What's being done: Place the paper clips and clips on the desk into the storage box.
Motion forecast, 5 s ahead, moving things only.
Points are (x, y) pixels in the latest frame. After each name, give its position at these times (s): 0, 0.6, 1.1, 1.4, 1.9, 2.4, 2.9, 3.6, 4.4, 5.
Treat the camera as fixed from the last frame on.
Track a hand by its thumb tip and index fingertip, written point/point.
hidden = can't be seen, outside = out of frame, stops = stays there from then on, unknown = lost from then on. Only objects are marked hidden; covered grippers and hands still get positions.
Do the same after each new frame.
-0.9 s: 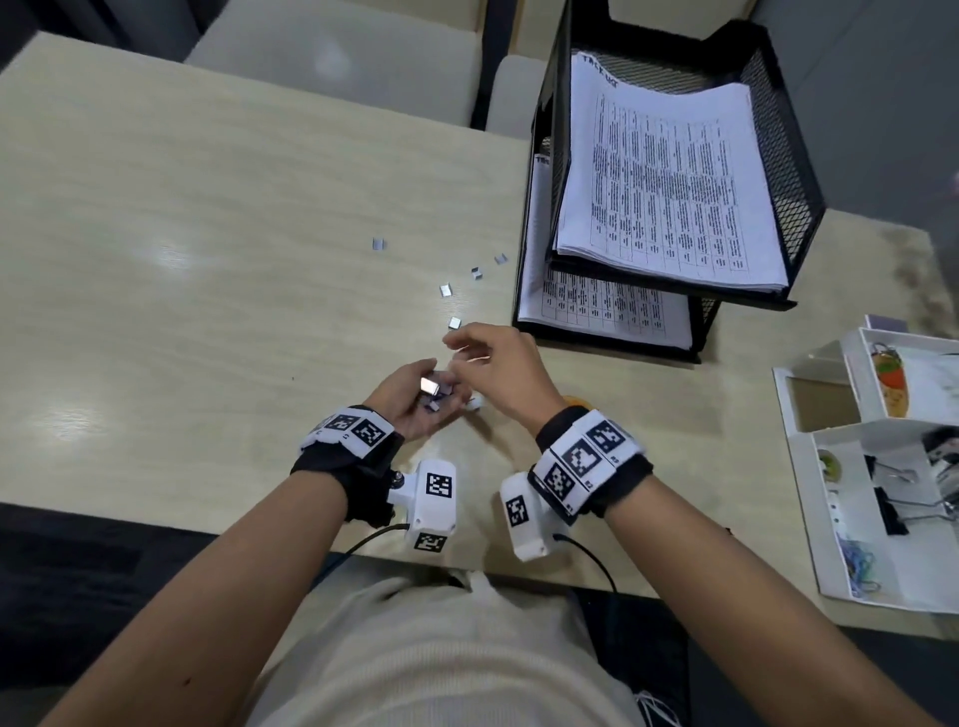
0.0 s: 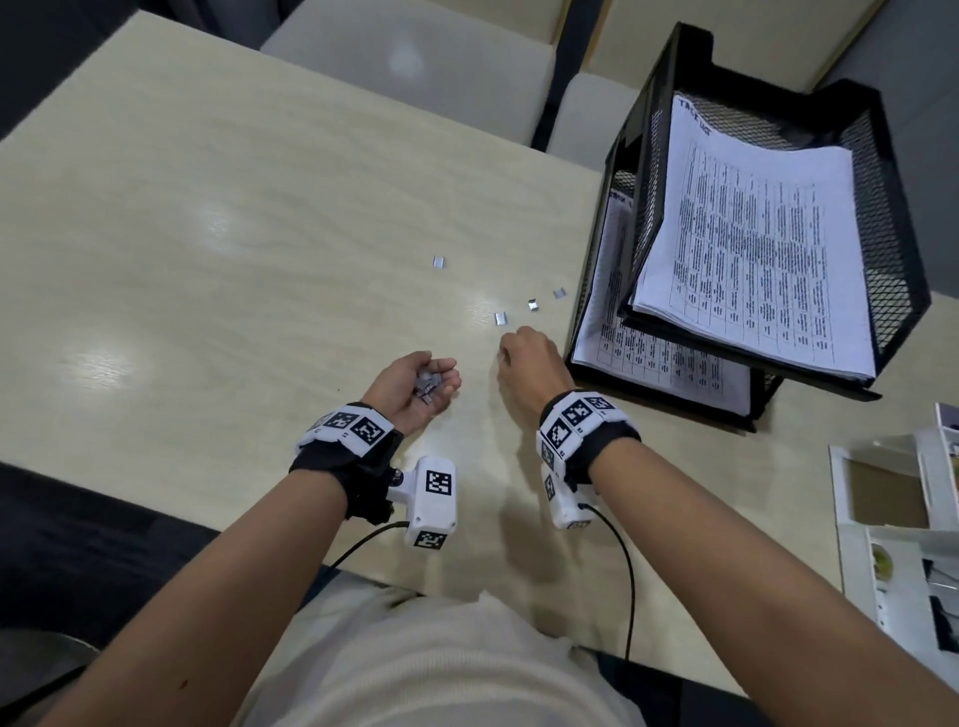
bunch of small silver clips: (429, 385) (410, 354) (418, 352) (409, 349) (348, 360) (390, 375) (596, 419) (727, 506) (897, 620) (897, 620)
orange oval keychain: hidden (593, 473) (593, 473) (593, 473) (593, 473) (593, 473) (593, 473) (593, 473) (651, 500) (696, 521)
small black binder clip: hidden hidden hidden hidden hidden hidden hidden hidden (765, 621) (786, 627)
left hand: (427, 354)/(450, 366) (418, 324)/(421, 339) (417, 318)/(438, 327) (418, 314)/(418, 327) (353, 325)/(352, 337) (401, 344)/(401, 357) (623, 401)/(630, 418) outside (689, 522)/(685, 455) (706, 533)/(698, 508)
right hand: (515, 356)/(506, 361) (511, 311)/(516, 303) (463, 323)/(456, 328) (507, 276)/(513, 258) (442, 276)/(426, 262) (482, 349)/(467, 352) (688, 461)/(679, 459) (939, 639)/(922, 630) (761, 637)/(769, 598) (816, 641)/(790, 634)

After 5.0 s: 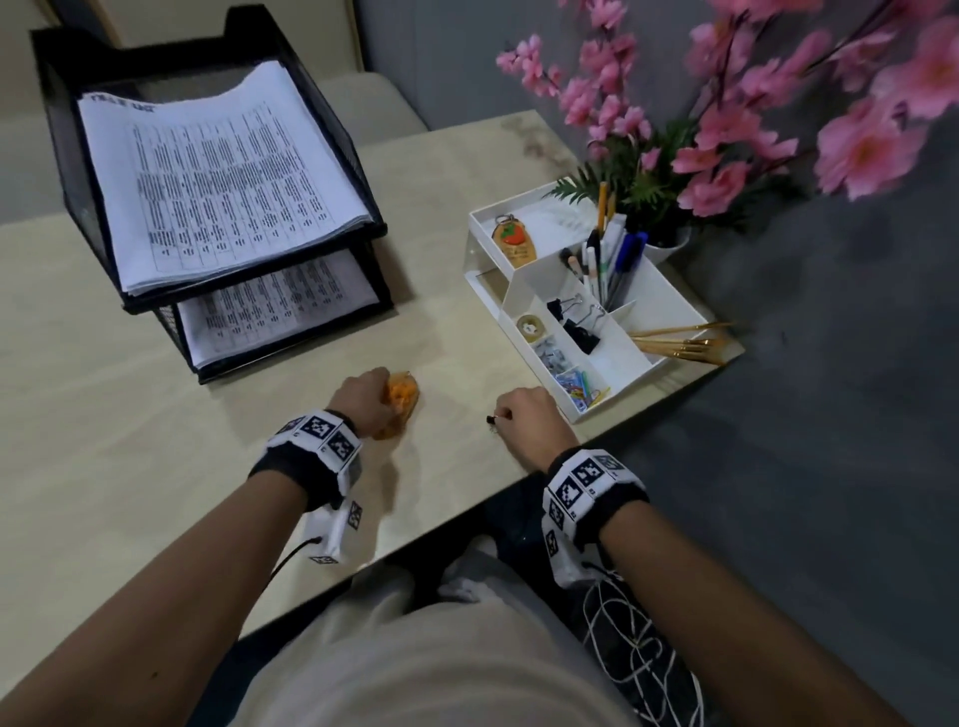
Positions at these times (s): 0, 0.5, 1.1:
orange oval keychain: (397, 403) (564, 270) (555, 167)
left hand: (397, 406)/(388, 393) (558, 270)/(560, 265) (513, 242)/(523, 227)
right hand: (509, 412)/(500, 422) (593, 261)/(591, 254) (569, 159)/(552, 137)

